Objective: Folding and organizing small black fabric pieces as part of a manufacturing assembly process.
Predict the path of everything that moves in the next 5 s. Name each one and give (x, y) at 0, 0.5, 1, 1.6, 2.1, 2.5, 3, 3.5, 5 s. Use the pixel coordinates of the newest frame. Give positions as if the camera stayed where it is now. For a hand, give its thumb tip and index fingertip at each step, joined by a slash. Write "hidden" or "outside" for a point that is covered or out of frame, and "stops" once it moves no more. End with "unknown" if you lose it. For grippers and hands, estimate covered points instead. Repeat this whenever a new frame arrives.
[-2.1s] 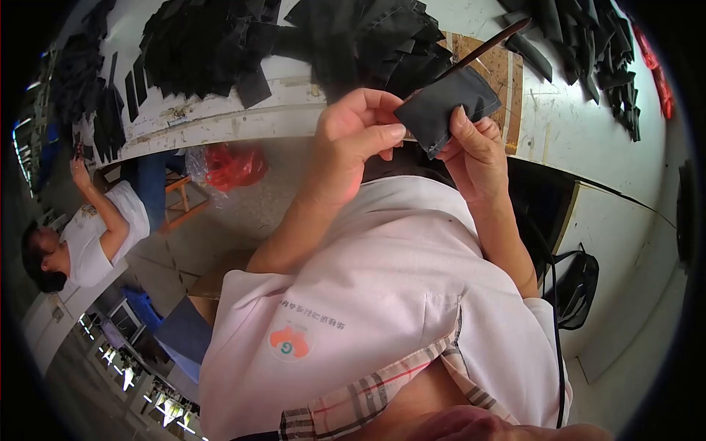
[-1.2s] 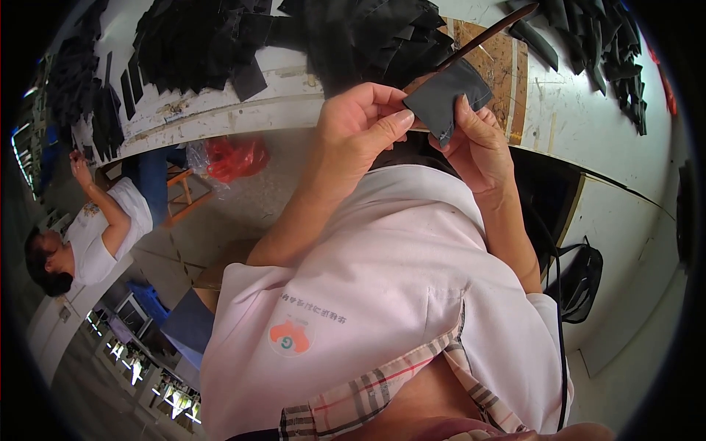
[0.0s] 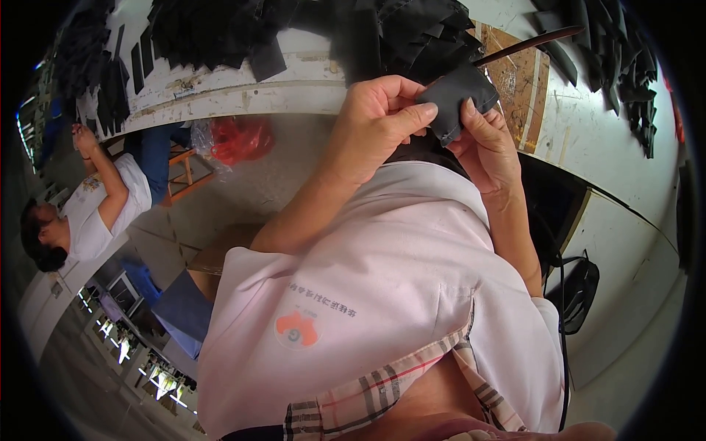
small black fabric sleeve: (457, 99) (466, 107) (457, 100) (462, 106) (455, 92) (454, 95) (480, 116) (542, 132) (534, 44)
left hand: (436, 109)/(437, 101) (431, 111)/(428, 109) (422, 108)/(426, 106) (445, 113)/(442, 109) (451, 115)/(443, 95) (428, 99)/(431, 87) (481, 116)/(483, 101) (542, 121)/(542, 104) (502, 23)/(512, 14)
right hand: (470, 100)/(457, 104) (463, 98)/(457, 92) (459, 96)/(448, 91) (453, 121)/(465, 108) (463, 113)/(467, 107) (470, 99)/(461, 101) (514, 113)/(499, 101) (572, 109)/(551, 103) (546, 30)/(525, 25)

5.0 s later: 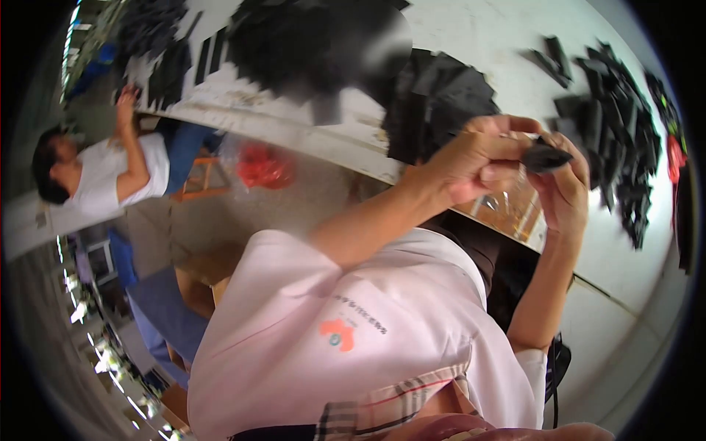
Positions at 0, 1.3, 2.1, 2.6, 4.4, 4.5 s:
small black fabric sleeve: (545, 157) (554, 155) (577, 149) (536, 161) (539, 173) (540, 174)
left hand: (526, 139)/(535, 131) (550, 153)/(552, 153) (561, 134)/(565, 124) (524, 149)/(532, 146) (560, 137)/(562, 128) (562, 147)/(563, 138)
right hand: (558, 146)/(543, 140) (559, 152)/(547, 149) (572, 161)/(567, 132) (537, 143)/(523, 150) (522, 179)/(529, 176) (522, 179)/(529, 177)

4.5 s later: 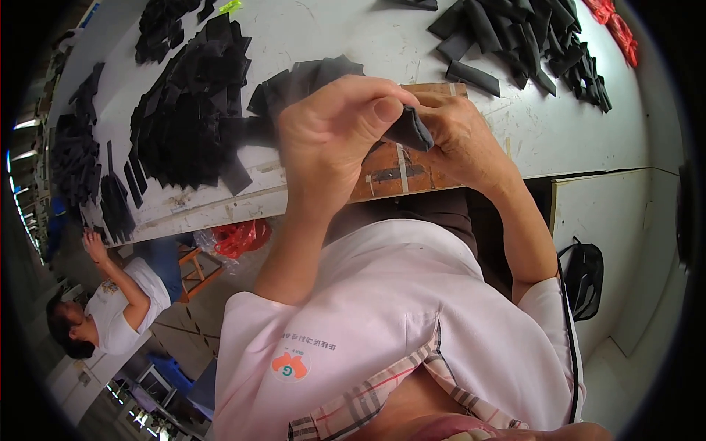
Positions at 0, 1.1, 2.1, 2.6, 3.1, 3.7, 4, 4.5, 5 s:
small black fabric sleeve: hidden hidden (270, 86) (258, 69) (261, 79) (365, 179) (372, 185) (372, 213) (374, 207)
left hand: (385, 100)/(393, 83) (279, 108)/(264, 108) (291, 85)/(282, 89) (255, 80)/(253, 83) (269, 92)/(263, 98) (361, 192)/(352, 191) (339, 184)/(351, 171) (359, 190)/(363, 179) (358, 195)/(365, 188)
right hand: (410, 137)/(416, 131) (544, 8)/(499, 20) (387, 155)/(385, 174) (377, 157)/(379, 173) (381, 155)/(381, 166) (370, 178)/(376, 158) (379, 189)/(386, 181) (379, 211)/(373, 194) (388, 204)/(392, 190)

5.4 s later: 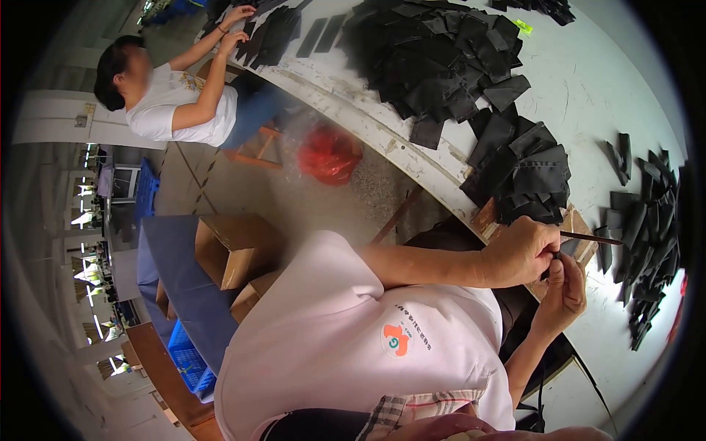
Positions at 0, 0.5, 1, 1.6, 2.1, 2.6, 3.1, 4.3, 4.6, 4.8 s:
small black fabric sleeve: (553, 262) (566, 232) (558, 255) (575, 263) (584, 317) (626, 234) (616, 266) (598, 242) (606, 238) (592, 242)
left hand: (547, 255)/(549, 251) (560, 263)/(562, 253) (555, 248)/(563, 240) (572, 265)/(575, 257) (587, 308)/(602, 304) (621, 218)/(624, 210) (610, 255)/(622, 240) (597, 225)/(598, 221) (598, 212)/(604, 216) (585, 226)/(588, 221)
right hand: (550, 262)/(559, 256) (560, 264)/(562, 260) (568, 265)/(564, 256) (587, 272)/(584, 262) (606, 310)/(601, 287) (631, 240)/(623, 222) (627, 244)/(619, 229) (599, 246)/(595, 228) (609, 239)/(603, 222) (593, 239)/(588, 225)

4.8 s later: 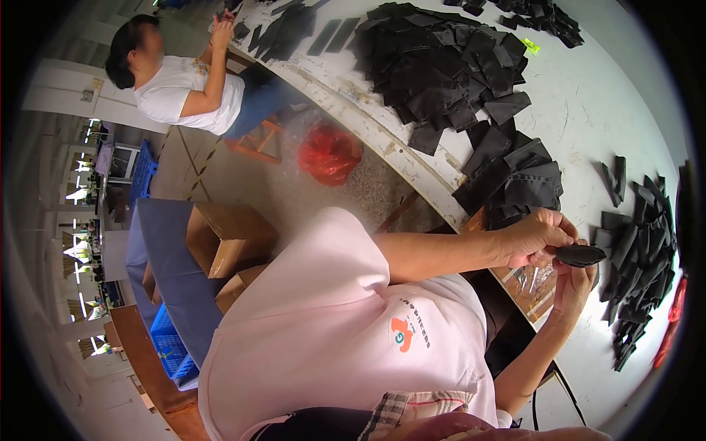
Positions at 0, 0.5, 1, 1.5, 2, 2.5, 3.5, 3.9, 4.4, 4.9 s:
small black fabric sleeve: (507, 106) (507, 106) (507, 106) (507, 106) (507, 106) (507, 106) (507, 106) (507, 106) (511, 105) (544, 238)
left hand: (573, 239)/(576, 235) (577, 239)/(580, 236) (587, 248)/(593, 243) (585, 253)/(591, 239) (588, 262)/(587, 251) (595, 259)/(595, 252) (591, 265)/(597, 252) (587, 224)/(586, 232) (502, 104)/(502, 99) (532, 235)/(530, 228)
right hand: (580, 253)/(576, 240) (579, 252)/(575, 243) (584, 270)/(594, 253) (566, 251)/(566, 251) (558, 250)/(554, 256) (556, 250)/(556, 248) (547, 248)/(548, 249) (550, 246)/(554, 248) (606, 270)/(590, 267) (548, 250)/(541, 236)

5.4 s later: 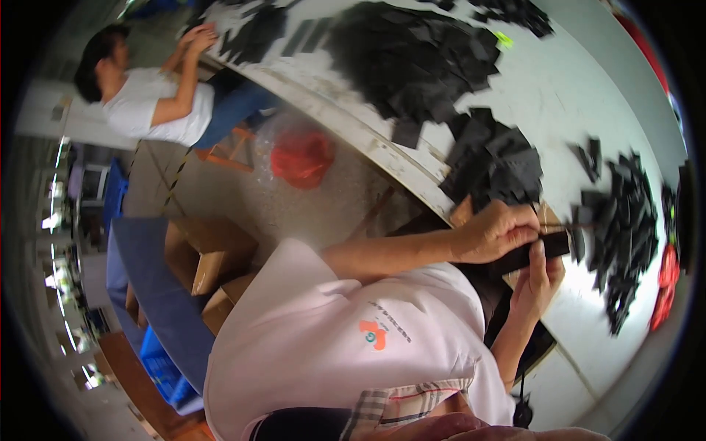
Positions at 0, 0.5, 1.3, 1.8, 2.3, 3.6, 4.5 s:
small black fabric sleeve: (535, 250) (540, 242) (537, 235) (547, 219) (538, 241) (598, 223) (571, 220)
left hand: (537, 235)/(535, 230) (530, 229)/(519, 223) (530, 235)/(533, 230) (538, 240)/(543, 232) (534, 232)/(540, 225) (596, 203)/(596, 201) (557, 205)/(557, 200)
right hand: (540, 246)/(539, 237) (525, 243)/(532, 249) (533, 244)/(538, 238) (546, 246)/(543, 245) (553, 242)/(545, 239) (599, 225)/(593, 211) (573, 221)/(565, 221)

